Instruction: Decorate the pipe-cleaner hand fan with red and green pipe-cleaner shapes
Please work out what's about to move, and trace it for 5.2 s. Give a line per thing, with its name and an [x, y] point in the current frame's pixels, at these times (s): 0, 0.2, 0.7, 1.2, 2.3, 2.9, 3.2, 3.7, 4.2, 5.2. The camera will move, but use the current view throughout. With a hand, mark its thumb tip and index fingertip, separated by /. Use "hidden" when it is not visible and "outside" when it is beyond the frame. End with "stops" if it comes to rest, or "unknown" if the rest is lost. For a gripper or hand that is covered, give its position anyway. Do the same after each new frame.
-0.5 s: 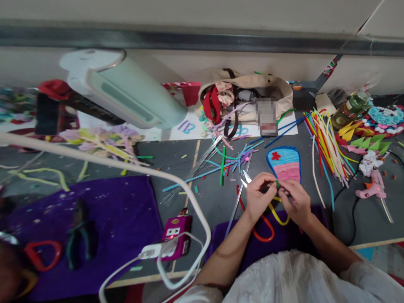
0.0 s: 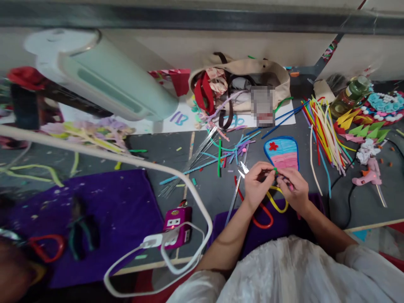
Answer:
small green pipe-cleaner shape: [275, 170] [276, 170] [278, 168] [278, 167] [291, 161] [294, 166] [289, 165] [295, 165] [295, 170] [301, 174]
pink hot glue gun: [371, 175] [371, 175] [371, 175] [371, 175] [371, 175] [371, 175] [371, 175] [373, 173] [397, 168] [344, 202]
left hand: [275, 172]/[275, 172] [277, 173]/[276, 171] [279, 173]/[275, 168] [277, 168]/[274, 166] [281, 166]/[278, 161] [297, 171]/[291, 163] [291, 166]/[287, 162] [298, 172]/[290, 163] [298, 176]/[290, 166] [304, 182]/[296, 170]
right hand: [280, 180]/[276, 172] [281, 180]/[277, 171] [281, 179]/[280, 168] [286, 170]/[285, 169] [290, 165]/[295, 167] [305, 177]/[303, 170] [373, 185]/[371, 178] [365, 177]/[363, 186] [389, 176]/[390, 178] [329, 208]/[331, 205]

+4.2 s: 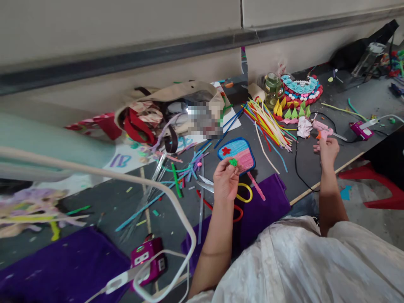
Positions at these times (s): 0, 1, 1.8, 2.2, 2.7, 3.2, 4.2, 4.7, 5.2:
small green pipe-cleaner shape: [233, 162] [230, 164] [229, 165] [229, 165] [230, 164] [228, 149] [231, 146] stops
pink hot glue gun: [323, 130] [271, 170] [268, 171] [268, 171] [272, 169] [304, 137] [298, 130] stops
left hand: [234, 166]/[229, 161] [232, 167]/[232, 161] [232, 169]/[231, 162] [232, 169]/[231, 162] [232, 167]/[232, 161] [231, 151]/[229, 148] [234, 150]/[233, 147] [234, 150]/[233, 147] [227, 147]/[227, 145]
right hand: [320, 138]/[324, 139] [263, 180]/[265, 177] [261, 181]/[266, 179] [260, 181]/[266, 179] [264, 179]/[268, 176] [300, 144]/[296, 147] [294, 136]/[292, 140] stops

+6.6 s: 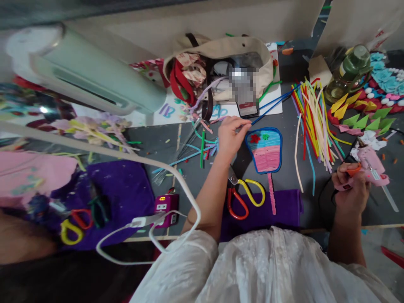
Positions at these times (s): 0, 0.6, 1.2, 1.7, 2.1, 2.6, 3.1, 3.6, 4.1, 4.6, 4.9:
pink hot glue gun: [371, 167] [373, 168] [370, 167] [368, 165] [368, 165] [376, 165] [376, 173] [366, 170] stops
left hand: [251, 125]/[252, 125] [251, 141]/[253, 139] [269, 136]/[266, 135] [268, 135]/[266, 135] [267, 138]/[265, 136] [267, 138]/[266, 137] [267, 138]/[265, 137] [266, 138]/[265, 137] [264, 140]/[265, 138] stops
right hand: [357, 171]/[350, 170] [356, 173]/[351, 172] [355, 173]/[349, 173] [351, 171]/[347, 171] [350, 171]/[348, 171] [363, 171]/[357, 169] [382, 177]/[371, 171] [341, 180]/[346, 168] [270, 139]/[268, 139] [267, 138]/[266, 137] [267, 137]/[264, 137]

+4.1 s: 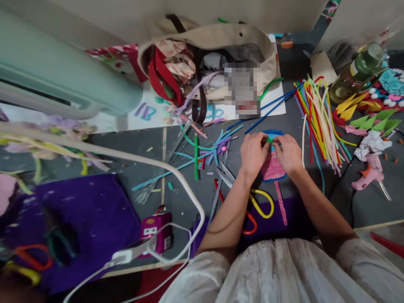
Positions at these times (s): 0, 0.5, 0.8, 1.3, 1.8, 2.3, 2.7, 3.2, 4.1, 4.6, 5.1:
left hand: [268, 144]/[269, 141] [266, 144]/[269, 141] [266, 144]/[269, 141] [266, 142]/[269, 139] [267, 143]/[269, 139] [266, 142]/[269, 131] [265, 143]/[268, 130] [261, 141]/[267, 127] [216, 151]/[219, 142] stops

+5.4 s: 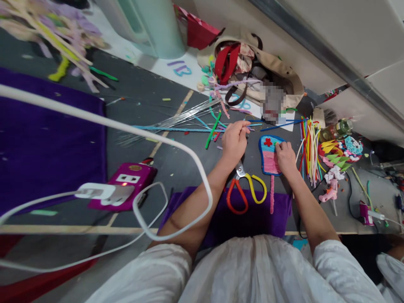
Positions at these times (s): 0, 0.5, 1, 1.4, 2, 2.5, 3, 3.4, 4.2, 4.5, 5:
left hand: [244, 128]/[251, 126] [244, 130]/[250, 127] [245, 133]/[252, 130] [246, 134]/[253, 131] [246, 134]/[253, 131] [246, 134]/[253, 131] [246, 134]/[253, 132] [247, 134]/[254, 132] [247, 135]/[254, 133] [247, 135]/[254, 133] [256, 141]/[261, 139]

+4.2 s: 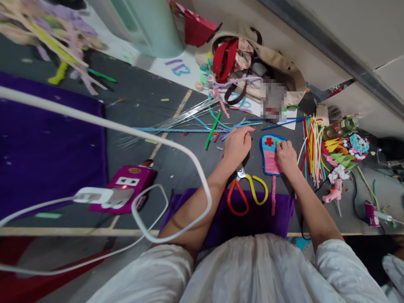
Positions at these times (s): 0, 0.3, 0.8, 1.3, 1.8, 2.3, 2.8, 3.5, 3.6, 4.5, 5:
small green pipe-cleaner shape: hidden hidden hidden [276, 143] [276, 143] [276, 143] [276, 143] [273, 142] [279, 137] [298, 128] [305, 122]
blue and pink pipe-cleaner hand fan: [271, 156] [271, 156] [271, 156] [271, 156] [271, 156] [271, 156] [271, 156] [270, 156] [274, 152] [294, 140] [296, 135]
left hand: [248, 134]/[254, 132] [247, 135]/[255, 132] [257, 140]/[262, 138] [256, 141]/[260, 139] [255, 140]/[259, 138] [255, 140]/[259, 138] [255, 140]/[258, 138] [257, 138]/[256, 132] [258, 135]/[254, 129] [293, 141]/[285, 132] [282, 138]/[279, 133]
right hand: [280, 149]/[277, 146] [280, 149]/[278, 146] [279, 149]/[277, 144] [281, 150]/[276, 143] [287, 150]/[280, 142] [285, 150]/[277, 143] [287, 152]/[280, 144] [276, 183]/[276, 187] [278, 184]/[278, 188] [298, 169]/[292, 167] [298, 166]/[293, 162]

